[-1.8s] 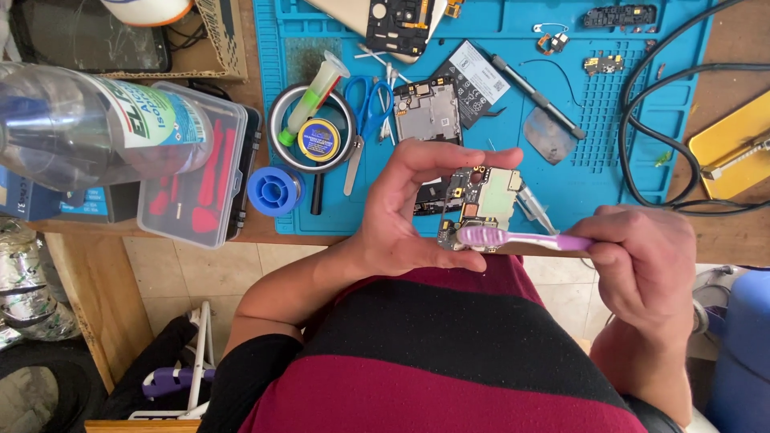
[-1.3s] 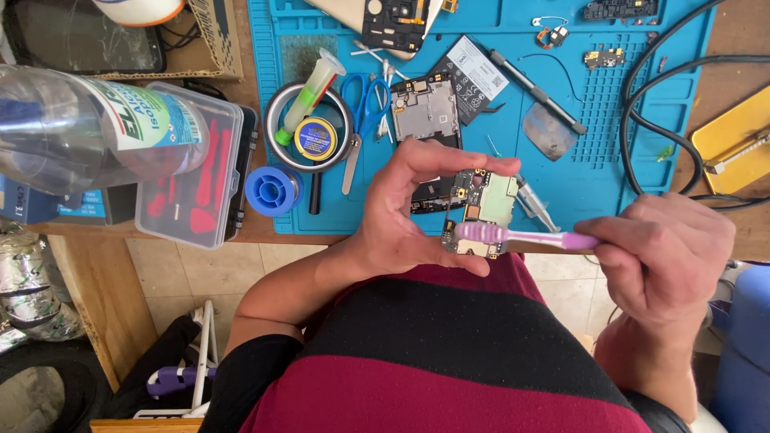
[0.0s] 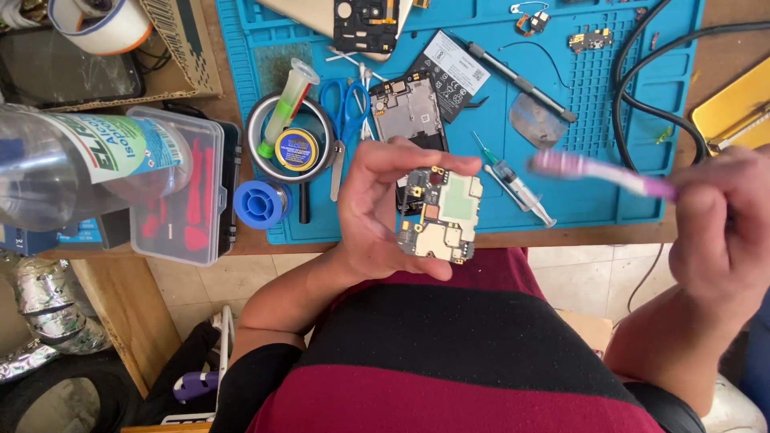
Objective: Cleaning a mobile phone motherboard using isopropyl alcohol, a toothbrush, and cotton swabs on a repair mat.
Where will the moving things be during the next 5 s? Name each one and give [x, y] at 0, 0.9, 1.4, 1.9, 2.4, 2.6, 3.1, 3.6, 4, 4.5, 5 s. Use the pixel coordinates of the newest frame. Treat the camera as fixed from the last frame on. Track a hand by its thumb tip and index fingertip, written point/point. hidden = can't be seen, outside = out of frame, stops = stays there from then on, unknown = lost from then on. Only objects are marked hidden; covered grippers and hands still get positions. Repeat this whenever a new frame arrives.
phone motherboard: [440, 214] [448, 210] [444, 222] [416, 261] [413, 252] [392, 212] [436, 194] [435, 187] [442, 197] stops
pink and white toothbrush: [638, 183] [497, 160] stops
white cotton swab: hidden [508, 186] [510, 216] [453, 178] [479, 194] [503, 145] [473, 221] [464, 218] [469, 210] [466, 234] [479, 196]
left hand: [445, 280]/[427, 165] [457, 273]/[433, 165] [448, 286]/[433, 170] [403, 323]/[413, 207] [404, 320]/[406, 190] [405, 283]/[367, 148] [454, 259]/[420, 144] [452, 255]/[422, 139] [457, 264]/[429, 149] stops
right hand: [695, 187]/[672, 188] [515, 204]/[544, 199] [519, 210]/[538, 216] [453, 196]/[472, 181] [445, 199]/[470, 192] [497, 150]/[516, 149] [481, 225]/[496, 209] [476, 220]/[484, 205] [476, 213]/[492, 201] [477, 232]/[481, 222] [488, 197]/[503, 187]

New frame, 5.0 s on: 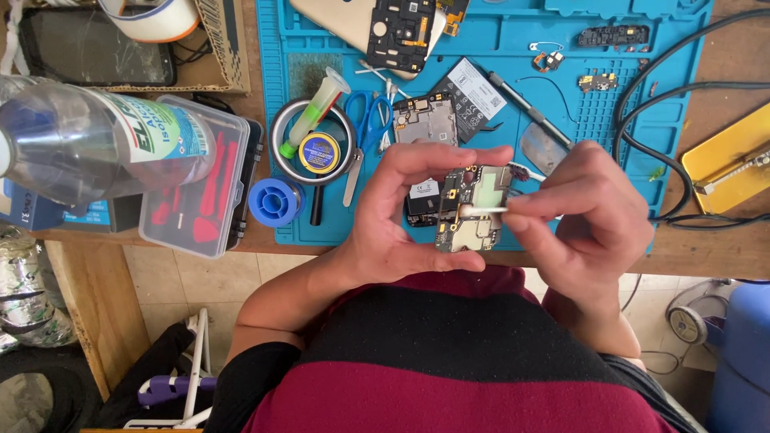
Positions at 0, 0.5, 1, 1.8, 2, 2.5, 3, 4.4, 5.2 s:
phone motherboard: [473, 208] [405, 172] [437, 202] [439, 211] [437, 210] [405, 177] [396, 182] [389, 188] [438, 192]
white cotton swab: [498, 210] [577, 197] [484, 227] [457, 236] [457, 233] [563, 199] [503, 210] hidden [557, 228]
left hand: [481, 270]/[464, 165] [410, 233]/[376, 116] [453, 263]/[423, 168] [454, 274]/[430, 173] [454, 273]/[428, 173] [428, 230]/[388, 136] [421, 237]/[382, 140] [410, 245]/[380, 146] [457, 241]/[433, 159]
right hand: [508, 211]/[520, 204] [582, 200]/[589, 195] [493, 230]/[503, 218] [466, 238]/[475, 226] [468, 236]/[477, 221] [587, 188]/[601, 193] [458, 222]/[463, 205] [464, 189]/[485, 211] [501, 239]/[504, 225]

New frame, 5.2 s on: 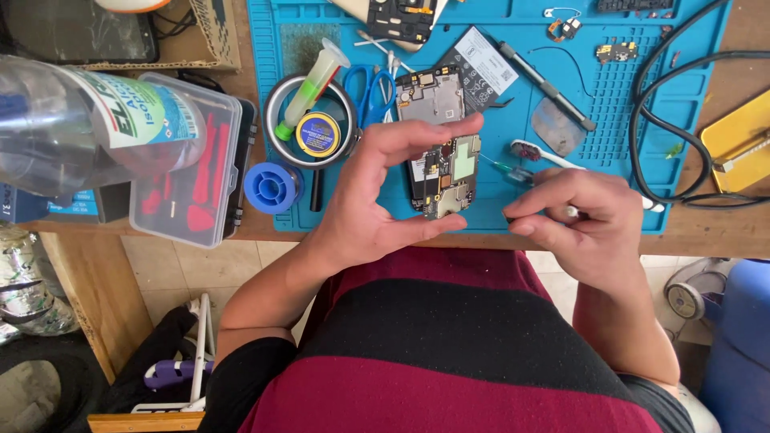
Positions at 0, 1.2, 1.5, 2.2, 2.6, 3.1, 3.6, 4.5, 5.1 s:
phone motherboard: [450, 177] [461, 175] [469, 168] stops
white cotton swab: [571, 212] [560, 192] [536, 200] [552, 233] [532, 225] [520, 216] [516, 202] [615, 219] [638, 244]
clear syringe with green needle: [526, 178] [526, 178] [526, 178] [526, 178] [526, 178] [526, 178] [526, 178] [584, 201] [596, 232]
tiny camera module with flex connector: [510, 221] [518, 209] [488, 213] [480, 227] [479, 239] [468, 223] [469, 211] [455, 185] [473, 200]
left hand: [468, 229]/[444, 140] [475, 205]/[447, 145] [490, 233]/[465, 189] [479, 236]/[478, 218] [479, 248]/[475, 227] [472, 205]/[459, 210] [474, 210]/[467, 203] [458, 186]/[447, 174] [476, 202]/[464, 193]
right hand: [512, 224]/[515, 209] [529, 212]/[518, 207] [502, 215]/[494, 210] [489, 239]/[496, 219] [487, 246]/[494, 229] [476, 232]/[480, 213] [487, 211]/[483, 207] [575, 203]/[597, 199] [617, 246]/[634, 231]

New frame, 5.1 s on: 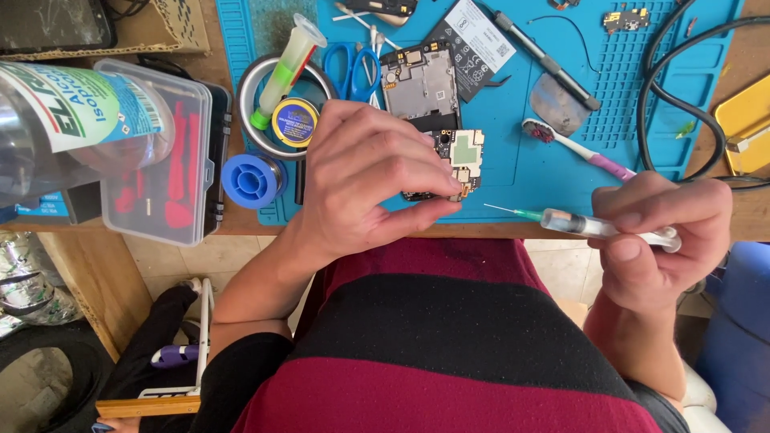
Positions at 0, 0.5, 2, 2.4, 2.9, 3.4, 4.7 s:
pink and white toothbrush: [598, 160] [598, 160] [598, 160] [598, 160] [602, 156] [602, 214] [553, 216]
white cotton swab: [644, 235] [641, 225] [657, 223] [623, 205] [644, 169] [636, 199] [591, 204]
clear syringe with green needle: [598, 227] [587, 225] [599, 211] [593, 197] [553, 179] stops
right hand: [621, 237]/[640, 220] [610, 233]/[629, 216] [622, 222]/[643, 210] [605, 244]/[609, 184] [588, 162]/[628, 161] [627, 220]/[599, 228] [578, 209]/[564, 215]

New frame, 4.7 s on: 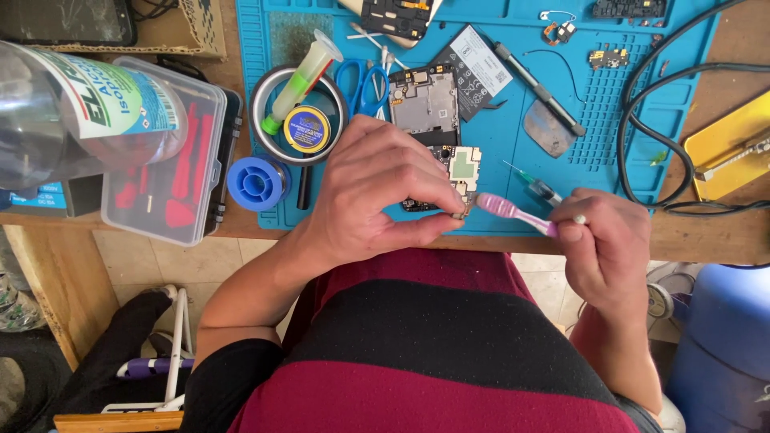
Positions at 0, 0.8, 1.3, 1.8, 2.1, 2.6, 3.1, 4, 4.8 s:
pink and white toothbrush: [547, 227] [541, 233] [555, 208] [546, 178] [540, 161] stops
white cotton swab: [579, 220] [576, 225] [590, 209] [607, 183] [526, 213] [498, 225] [490, 216] [515, 224] [566, 218]
tiny camera module with flex connector: [464, 212] [457, 214] [458, 214] [461, 214] [463, 216] [460, 218] [457, 217] [461, 218] [432, 209]
left hand: [467, 210]/[457, 203] [461, 214]/[454, 202] [463, 213]/[453, 202] [466, 208]/[453, 202] [468, 209]/[456, 203] [465, 216]/[457, 206] [464, 213]/[454, 206] [461, 225]/[454, 208] [429, 217]/[425, 200]
right hand: [568, 224]/[553, 230] [565, 232]/[553, 234] [579, 208]/[566, 213] [601, 187]/[575, 188] [537, 215]/[548, 231] [496, 223]/[492, 216] [492, 220]/[487, 209] [475, 220]/[479, 210] [605, 190]/[540, 226]

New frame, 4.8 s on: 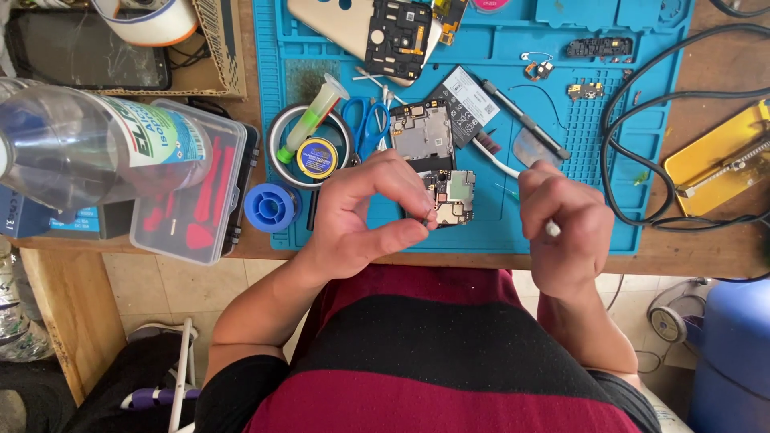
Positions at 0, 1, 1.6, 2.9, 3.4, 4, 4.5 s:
white cotton swab: [552, 229] [454, 220] [479, 222] [467, 221] [465, 226] [568, 174] [551, 159]
tiny camera module with flex connector: [431, 221] [405, 157] [433, 200] [451, 215] [455, 219] [404, 203] [442, 240]
left hand: [428, 228]/[424, 213] [398, 174]/[419, 166] [434, 212]/[446, 199] [447, 226]/[455, 214] [452, 231]/[458, 219] [411, 210]/[398, 206] [440, 247]/[433, 238]
right hand: [582, 200]/[531, 238] [470, 219]/[450, 218] [484, 234]/[485, 252] [470, 240]/[485, 246] [465, 243]/[483, 251] [551, 171]/[578, 196] [478, 237]/[499, 214]

